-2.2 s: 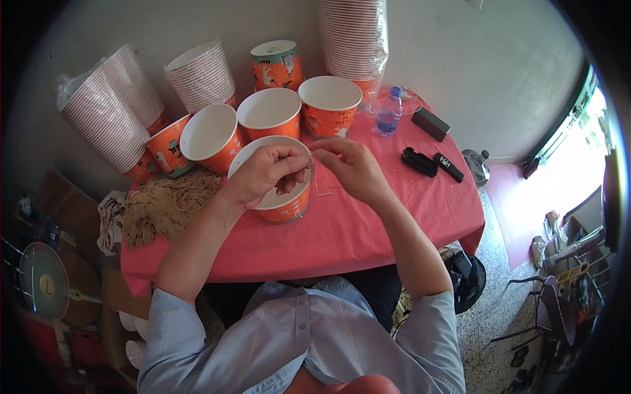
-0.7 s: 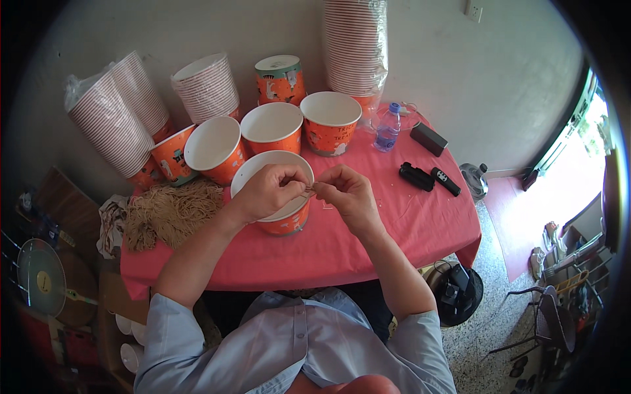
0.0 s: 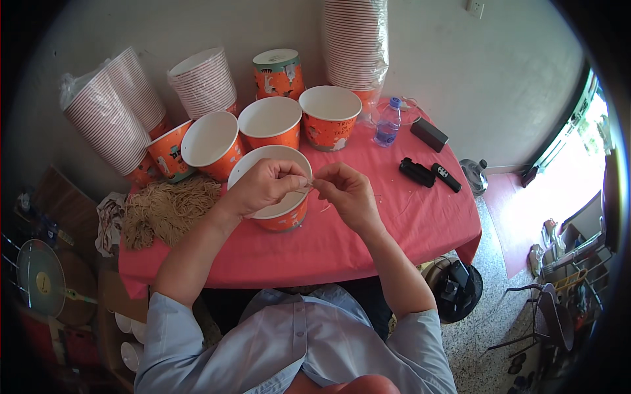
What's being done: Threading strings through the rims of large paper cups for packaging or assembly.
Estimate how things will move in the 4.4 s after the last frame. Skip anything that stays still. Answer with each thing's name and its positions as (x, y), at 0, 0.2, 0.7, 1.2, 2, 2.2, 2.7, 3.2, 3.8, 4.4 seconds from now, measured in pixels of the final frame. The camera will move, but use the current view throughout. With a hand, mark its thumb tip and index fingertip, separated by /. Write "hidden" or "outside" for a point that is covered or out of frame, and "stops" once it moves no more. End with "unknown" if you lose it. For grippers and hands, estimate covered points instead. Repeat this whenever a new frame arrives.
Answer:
left hand: (305, 179)/(308, 183) (304, 177)/(306, 182) (305, 176)/(307, 182) (304, 176)/(307, 182) (310, 188)/(307, 191) (312, 190)/(310, 189) (312, 187)/(310, 186) (313, 188)/(311, 187) (311, 191)/(310, 191) (302, 185)/(302, 187)
right hand: (318, 182)/(318, 179) (319, 187)/(317, 182) (320, 184)/(317, 181) (319, 184)/(318, 176) (324, 187)/(322, 186) (322, 191)/(321, 190) (320, 200)/(318, 199) stops

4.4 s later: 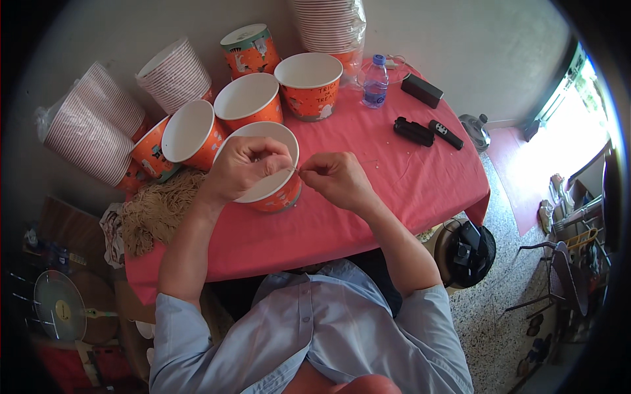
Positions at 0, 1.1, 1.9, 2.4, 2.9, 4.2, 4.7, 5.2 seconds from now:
tan twine string: (294, 169) (331, 149) (357, 132) (369, 122) (246, 150) (229, 168) (228, 168) (220, 171)
left hand: (285, 163)/(286, 164) (299, 163)/(300, 159) (293, 159)/(291, 165) (309, 157)/(302, 163) (191, 176)/(198, 169) (220, 175)/(226, 162) (221, 172)/(224, 161) (210, 174)/(214, 174)
right hand: (306, 175)/(305, 173) (368, 142)/(370, 146) (497, 116)/(492, 94) (500, 53)/(488, 42) (250, 147)/(253, 146) (233, 163)/(239, 169) (232, 165)/(238, 170) (241, 170)/(241, 168)

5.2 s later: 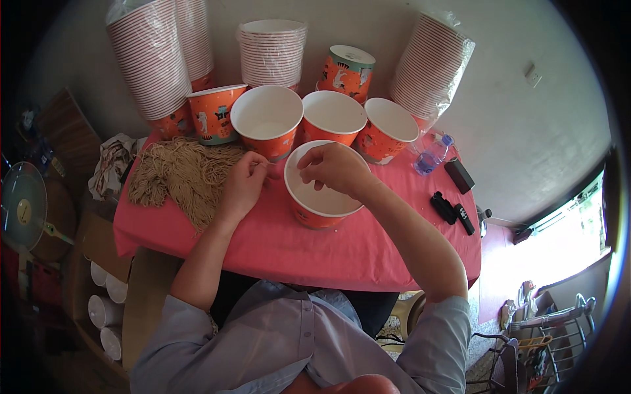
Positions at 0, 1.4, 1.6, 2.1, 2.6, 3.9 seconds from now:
tan twine string: (279, 165) (272, 171) (263, 168) (300, 157) (314, 161) (319, 160)
left hand: (265, 163)/(266, 164) (252, 177)/(253, 181) (229, 167)/(231, 173) (306, 123)/(311, 118) (308, 146)/(307, 152) (312, 161)/(310, 169)
right hand: (306, 177)/(303, 174) (314, 173)/(313, 176) (323, 174)/(323, 175) (307, 141)/(305, 143) (318, 143)/(316, 147) (334, 164)/(331, 164)

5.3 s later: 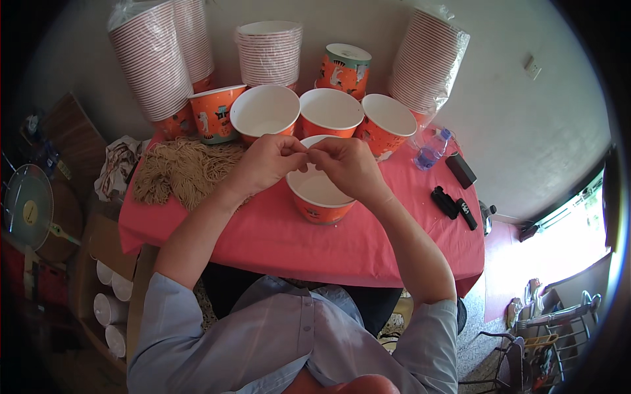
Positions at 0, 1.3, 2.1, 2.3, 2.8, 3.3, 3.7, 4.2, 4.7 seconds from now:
right hand: (315, 155)/(313, 156) (316, 160)/(315, 164) (316, 163)/(318, 158) (322, 161)/(319, 156) (322, 170)/(317, 168) (321, 173)/(318, 171) (321, 167)/(320, 169) (322, 165)/(321, 168) (322, 170)/(322, 173)

